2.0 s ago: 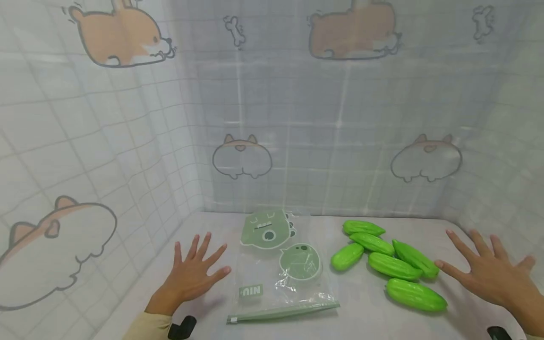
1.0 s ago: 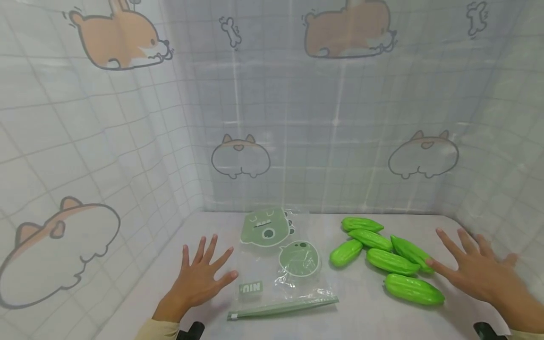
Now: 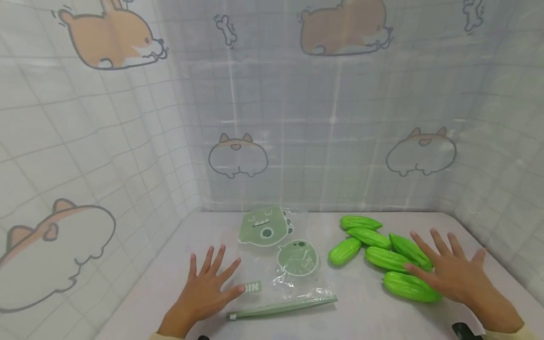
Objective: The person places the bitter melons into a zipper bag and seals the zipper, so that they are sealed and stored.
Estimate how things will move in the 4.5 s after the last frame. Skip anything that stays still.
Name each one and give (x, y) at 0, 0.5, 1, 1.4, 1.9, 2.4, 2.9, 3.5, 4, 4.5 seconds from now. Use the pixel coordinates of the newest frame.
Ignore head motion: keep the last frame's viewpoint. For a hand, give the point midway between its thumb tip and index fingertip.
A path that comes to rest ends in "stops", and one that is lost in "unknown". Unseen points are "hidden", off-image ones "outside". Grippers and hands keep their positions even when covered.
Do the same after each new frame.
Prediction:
clear zipper bag with green dinosaur print: (277, 262) (277, 262) (277, 262) (278, 261) (277, 258) (280, 252) stops
left hand: (233, 276) (245, 282) (260, 293) (266, 303) (264, 297) (273, 289) (272, 286) (274, 285) (264, 293) (260, 286)
right hand: (405, 249) (391, 253) (378, 257) (367, 261) (350, 266) (332, 274) (317, 289) (301, 304) (301, 303) (306, 300)

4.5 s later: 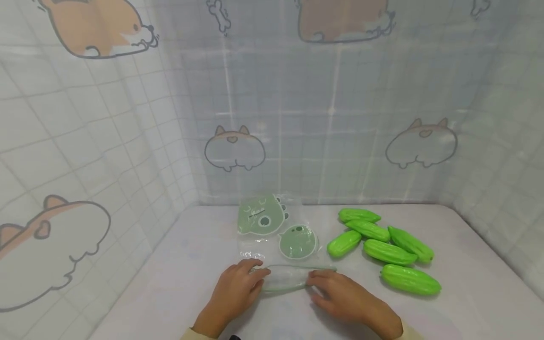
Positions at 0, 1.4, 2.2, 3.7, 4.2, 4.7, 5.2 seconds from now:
right hand: (303, 294) (302, 290) (303, 282) (307, 279) (325, 277) (349, 273) (371, 263)

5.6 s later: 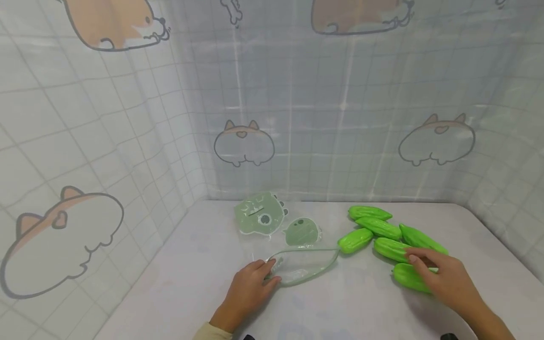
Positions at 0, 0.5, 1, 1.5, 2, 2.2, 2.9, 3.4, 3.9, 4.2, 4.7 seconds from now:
green bitter melon: (422, 280) (422, 280) (422, 280) (421, 279) (421, 280) (421, 279) (414, 280) (411, 283) (407, 281) (403, 280) (399, 274)
right hand: (403, 257) (418, 259) (425, 265) (426, 270) (423, 274) (422, 274) (414, 279) (410, 281) (409, 283) (406, 283) (401, 277)

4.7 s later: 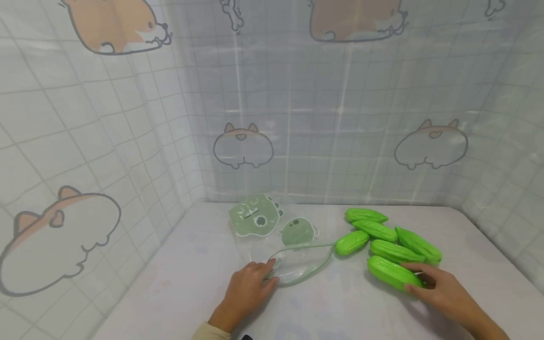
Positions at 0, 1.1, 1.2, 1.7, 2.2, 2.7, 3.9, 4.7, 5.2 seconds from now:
green bitter melon: (395, 275) (390, 269) (389, 269) (382, 263) (372, 258) (363, 254) (346, 251) (335, 255) (327, 259)
right hand: (397, 279) (392, 272) (391, 271) (385, 265) (374, 260) (364, 254) (345, 250) (334, 256) (326, 262)

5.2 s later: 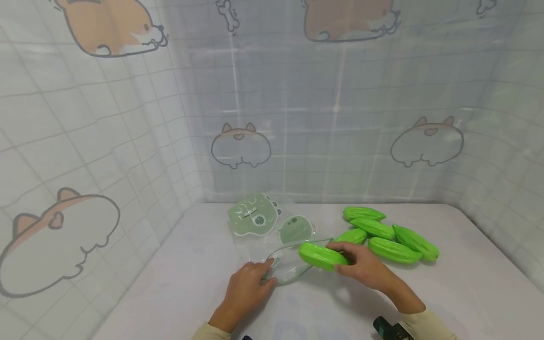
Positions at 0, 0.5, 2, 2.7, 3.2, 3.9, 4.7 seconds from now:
green bitter melon: (324, 257) (319, 259) (305, 265) (300, 265) (297, 265) (293, 263) (290, 261)
right hand: (323, 259) (317, 262) (302, 265) (295, 268) stops

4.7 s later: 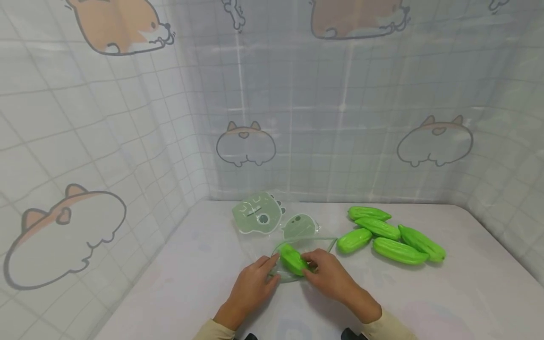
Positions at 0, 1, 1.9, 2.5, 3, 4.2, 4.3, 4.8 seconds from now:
green bitter melon: (294, 260) (293, 259) (286, 253) (286, 252) (285, 249) stops
right hand: (295, 267) (294, 283) (287, 288) (292, 285) (289, 288) (320, 273) (326, 271) (362, 260)

